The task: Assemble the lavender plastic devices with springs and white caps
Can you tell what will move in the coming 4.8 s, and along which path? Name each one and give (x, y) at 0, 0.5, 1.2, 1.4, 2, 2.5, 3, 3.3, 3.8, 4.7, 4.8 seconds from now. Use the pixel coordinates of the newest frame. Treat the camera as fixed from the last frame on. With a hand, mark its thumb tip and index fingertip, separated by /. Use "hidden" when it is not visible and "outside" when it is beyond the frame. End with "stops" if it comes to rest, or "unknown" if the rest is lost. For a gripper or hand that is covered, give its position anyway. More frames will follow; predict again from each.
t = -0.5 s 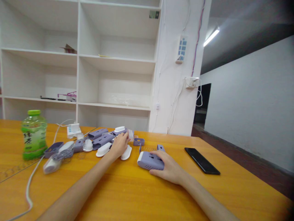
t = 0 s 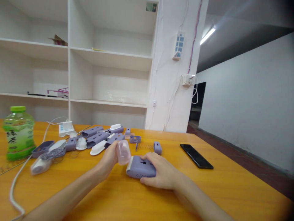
lavender device body with white roller: (141, 168) (149, 161) (149, 160) (148, 159) (146, 163) (146, 165) (146, 165) (139, 165) (145, 166) (131, 154) (130, 152)
lavender end cap with spring and plate: (158, 148) (158, 148) (158, 148) (158, 148) (158, 148) (158, 148) (158, 148) (158, 148) (159, 146) (170, 149) (170, 148)
clear plastic cover: (123, 152) (127, 168) (133, 158) (130, 156) (134, 161) (134, 163) (134, 163) (130, 156) hidden hidden hidden
left hand: (123, 141)/(127, 147) (137, 161)/(134, 154) (137, 159)/(136, 155) (135, 150)/(134, 148) (138, 153)/(135, 152) (139, 157)/(135, 152) (140, 159)/(137, 151) (141, 156)/(138, 149) (144, 181)/(145, 161) (134, 163)/(132, 146) (132, 161)/(131, 145)
right hand: (143, 184)/(141, 161) (150, 172)/(148, 153) (148, 171)/(149, 151) (146, 172)/(147, 151) (143, 176)/(144, 152) (142, 181)/(143, 154) (141, 179)/(143, 152) (133, 180)/(138, 153) (155, 150)/(151, 144) (162, 151)/(163, 149) (162, 151)/(164, 149)

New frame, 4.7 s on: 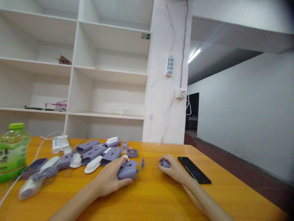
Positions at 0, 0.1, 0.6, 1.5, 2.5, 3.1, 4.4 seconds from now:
lavender device body with white roller: (128, 171) (127, 169) (127, 171) (135, 185) stops
lavender end cap with spring and plate: (165, 163) (165, 163) (162, 165) (148, 182) stops
left hand: (130, 180)/(129, 161) (129, 179)/(128, 160) (129, 182)/(128, 161) (138, 200)/(143, 173) (135, 193)/(144, 177) (136, 195)/(144, 176) (142, 199)/(146, 175)
right hand: (159, 166)/(160, 164) (160, 165)/(161, 163) (156, 168)/(157, 164) (139, 208)/(139, 167) (137, 203)/(140, 169) (137, 206)/(140, 164) (138, 202)/(143, 160)

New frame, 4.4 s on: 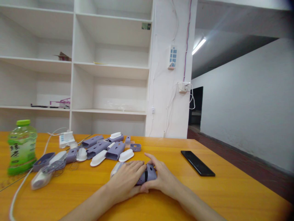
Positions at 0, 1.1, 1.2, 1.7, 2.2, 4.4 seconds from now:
lavender device body with white roller: (139, 177) (138, 178) (138, 178) (140, 174) (141, 177) (142, 182)
clear plastic cover: (116, 170) hidden hidden (126, 176) (126, 180) hidden
white oval brush cap: (126, 155) (126, 155) (126, 155) (127, 154) (128, 148) (139, 165)
left hand: (146, 190)/(149, 168) (137, 193)/(138, 165) (137, 193)/(138, 165) (129, 154)/(132, 150) (128, 150)/(130, 146) (144, 168)/(147, 147)
right hand: (142, 193)/(145, 154) (148, 198)/(148, 170) (148, 197)/(149, 170) (148, 191)/(145, 163) (150, 196)/(145, 165) (146, 171)/(144, 164)

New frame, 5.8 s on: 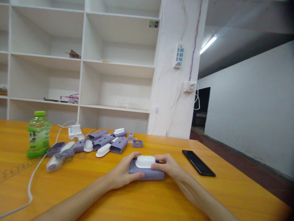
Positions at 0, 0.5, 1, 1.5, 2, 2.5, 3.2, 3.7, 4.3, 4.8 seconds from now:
lavender device body with white roller: (147, 172) (145, 173) (145, 173) (151, 163) (158, 150) (165, 141) stops
white oval brush cap: (146, 162) (144, 163) (142, 163) (152, 153) (159, 146) (164, 136) stops
lavender hollow device body: (119, 145) (119, 145) (119, 145) (119, 145) (119, 145) (119, 145) (121, 141) (142, 156) (148, 156) (147, 157)
left hand: (142, 175)/(141, 155) (142, 175)/(141, 155) (142, 175)/(141, 155) (141, 163)/(140, 149) (138, 167)/(141, 158) (138, 167)/(141, 160) (128, 153)/(130, 146) (147, 168)/(150, 157) (88, 147)/(89, 147) (134, 158)/(135, 147)
right hand: (152, 168)/(147, 163) (153, 168)/(146, 161) (150, 168)/(144, 161) (153, 159)/(158, 161) (154, 162)/(153, 151) (156, 155)/(156, 160) (157, 158)/(157, 154) (151, 158)/(149, 150) (145, 165)/(151, 157) (147, 161)/(149, 156)

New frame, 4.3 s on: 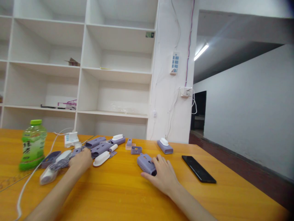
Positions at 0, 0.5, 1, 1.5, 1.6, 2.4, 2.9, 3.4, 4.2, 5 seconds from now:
lavender hollow device body: (147, 164) (146, 165) (147, 165) (150, 165) (150, 165) (151, 166) (159, 164) (157, 166) (152, 170) (151, 169)
metal coil spring: hidden (132, 154) (118, 162) stops
white roller: (113, 148) (113, 148) (113, 148) (113, 148) (113, 148) hidden hidden (149, 170) (143, 170) (143, 166)
left hand: (85, 156)/(87, 156) (132, 166)/(134, 155) (112, 153)/(109, 152) unknown
right hand: (144, 173)/(151, 164) (147, 169)/(149, 163) (148, 171)/(149, 165) (158, 176)/(152, 160) (158, 175)/(153, 161) (151, 173)/(154, 164) (155, 162)/(162, 164) (154, 166)/(151, 160) (148, 185)/(149, 161) (145, 182)/(150, 161)

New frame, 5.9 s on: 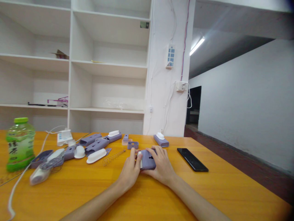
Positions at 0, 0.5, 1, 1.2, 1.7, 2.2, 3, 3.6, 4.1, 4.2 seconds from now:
clear plastic cover: (126, 142) (126, 142) (126, 142) (126, 142) (126, 142) (126, 142) (126, 142) (124, 142) (133, 160) (133, 164)
left hand: (142, 154)/(141, 155) (146, 158)/(144, 161) (144, 157)/(145, 161) (143, 154)/(141, 162) (112, 144)/(112, 144) (108, 150)/(109, 149) unknown

